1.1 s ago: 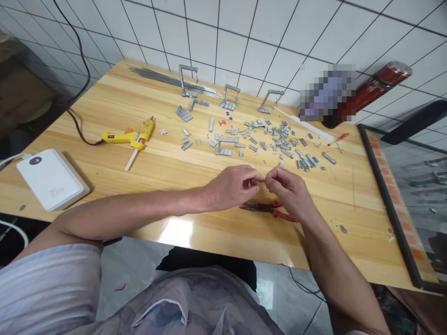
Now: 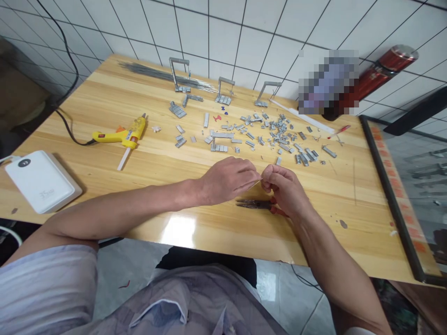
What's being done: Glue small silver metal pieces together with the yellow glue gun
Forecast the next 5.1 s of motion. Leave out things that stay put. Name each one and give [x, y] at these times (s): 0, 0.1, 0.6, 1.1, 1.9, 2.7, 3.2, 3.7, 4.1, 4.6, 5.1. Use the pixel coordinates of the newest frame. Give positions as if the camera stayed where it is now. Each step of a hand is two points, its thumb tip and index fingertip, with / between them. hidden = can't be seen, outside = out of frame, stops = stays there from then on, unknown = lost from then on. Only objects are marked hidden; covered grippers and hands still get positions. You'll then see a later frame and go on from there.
red-handled needle-nose pliers: [270, 205] [270, 205] [270, 205] [270, 205] [326, 199] [259, 183] [257, 189] stops
short thin silver wire: [258, 180] [258, 180] [256, 177] [242, 164] [229, 146] [222, 146] [223, 152] [223, 152] [224, 153] [224, 156] [225, 160]
left hand: [254, 180]/[257, 182] [255, 181]/[254, 181] [258, 177]/[258, 180] [256, 167]/[249, 172] [251, 150]/[235, 157] [232, 145]/[223, 152] [229, 153]/[224, 161] [231, 157]/[223, 161] [231, 160]/[223, 161] [232, 159]/[224, 160] [234, 154]/[220, 165]
right hand: [263, 177]/[267, 182] [262, 180]/[265, 183] [260, 174]/[264, 181] [273, 190]/[271, 176] [310, 210]/[294, 192] [261, 203]/[262, 207] [261, 209]/[258, 213] [263, 213]/[255, 215] [264, 213]/[261, 217] [259, 209]/[259, 216] [256, 212]/[258, 213]

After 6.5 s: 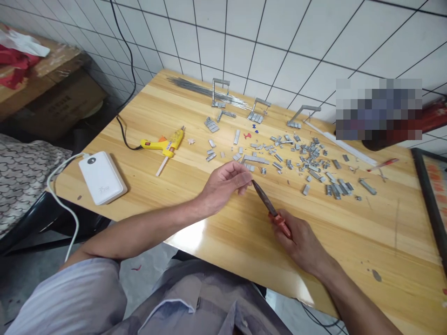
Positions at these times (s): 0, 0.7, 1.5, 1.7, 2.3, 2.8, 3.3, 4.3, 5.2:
red-handled needle-nose pliers: [275, 215] [272, 223] [281, 236] [284, 240] [274, 226] [273, 229] [274, 229] [269, 229] [273, 232]
short thin silver wire: [247, 176] [245, 174] [246, 181] [248, 185] [251, 175] [246, 173] [252, 175] [247, 170] [249, 172]
left hand: [256, 174]/[247, 177] [256, 175]/[243, 179] [253, 183]/[251, 186] [253, 188]/[250, 191] [256, 173]/[250, 177] [254, 172]/[245, 177] [252, 167]/[251, 169] [253, 163]/[243, 171] [255, 166]/[246, 174]
right hand: [271, 228]/[273, 227] [268, 239]/[270, 239] [298, 269]/[286, 268] [300, 272]/[289, 272] [270, 244]/[270, 244] [274, 259]/[272, 258] [272, 255]/[272, 255] [266, 251]/[254, 251] [279, 261]/[259, 257]

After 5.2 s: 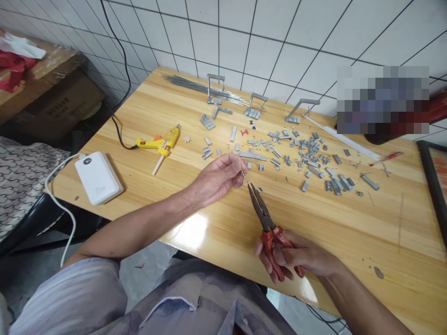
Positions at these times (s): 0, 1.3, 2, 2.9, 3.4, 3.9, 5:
red-handled needle-nose pliers: [270, 230] [269, 231] [269, 232] [270, 222] [271, 233] [271, 216] [268, 224]
short thin silver wire: [242, 168] [243, 172] [244, 177] [243, 173] [241, 183] [245, 174] [241, 172]
left hand: [247, 163]/[240, 171] [246, 167]/[241, 172] [246, 168]/[242, 175] [243, 164]/[240, 170] [240, 174]/[239, 178] [245, 165]/[239, 168] [242, 164]/[241, 165]
right hand: [275, 260]/[255, 256] [275, 267]/[255, 259] [275, 269]/[261, 264] [263, 240]/[266, 238] [281, 275]/[273, 265] [267, 229]/[270, 230] [262, 243]/[262, 241]

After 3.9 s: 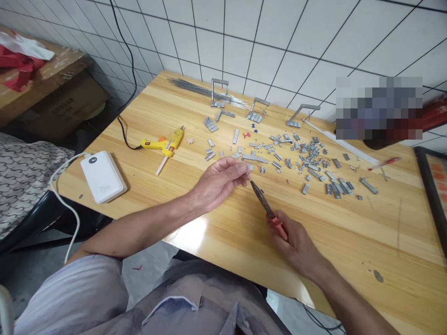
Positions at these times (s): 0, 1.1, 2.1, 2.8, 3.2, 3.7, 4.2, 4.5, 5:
red-handled needle-nose pliers: [272, 217] [269, 225] [268, 221] [282, 219] [281, 212] [276, 214] [279, 212] [281, 213] [283, 214]
short thin silver wire: [248, 175] [244, 174] [250, 172] [249, 176] [253, 184] [252, 182] [257, 187] [257, 189] [255, 190]
left hand: [249, 166]/[243, 169] [246, 165]/[245, 167] [247, 171]/[254, 166] [253, 177]/[254, 179] [253, 188]/[260, 188] [249, 187]/[257, 188] [260, 182]/[261, 188] [261, 184]/[261, 192] [262, 183]/[259, 194]
right hand: [268, 230]/[271, 231] [264, 244]/[264, 242] [261, 234]/[264, 237] [275, 229]/[269, 230] [280, 222]/[272, 212] [277, 223]/[270, 218] [277, 221]/[271, 216] [279, 220]/[272, 216] [282, 220]/[277, 219]

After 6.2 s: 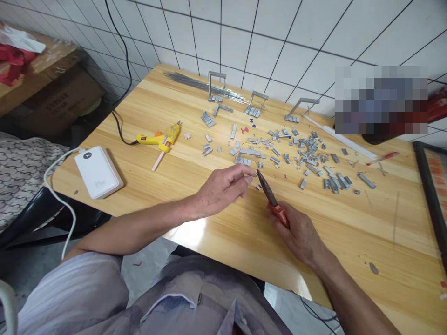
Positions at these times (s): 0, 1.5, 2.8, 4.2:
left hand: [251, 180]/[255, 178] [252, 180]/[250, 187] [254, 178]/[252, 187] [245, 179]/[250, 172]
right hand: [273, 214]/[268, 212] [274, 213]/[269, 212] [274, 215]/[269, 211] [282, 214]/[275, 210]

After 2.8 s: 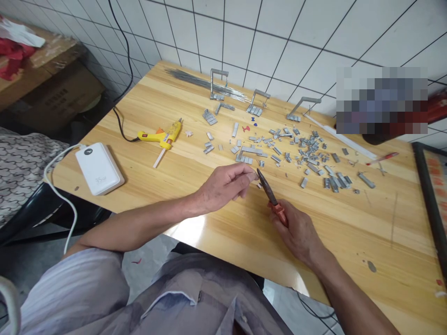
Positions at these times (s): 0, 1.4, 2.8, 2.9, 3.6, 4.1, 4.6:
red-handled needle-nose pliers: [276, 205] [281, 202] [309, 188] [313, 187] [305, 187] [301, 195] [299, 213]
short thin silver wire: [254, 175] [248, 171] hidden hidden hidden [253, 186] [259, 203]
left hand: [256, 176]/[254, 185] [246, 177]/[252, 171] [238, 186]/[238, 191] [238, 188]/[237, 193] [249, 195]/[245, 197] [260, 187]/[249, 182] [265, 203]/[255, 197]
right hand: [275, 213]/[269, 210] [283, 212]/[275, 209] [300, 193]/[299, 188] [301, 192]/[301, 186] [296, 191]/[299, 187] [301, 201]/[302, 196] [273, 209]/[273, 198]

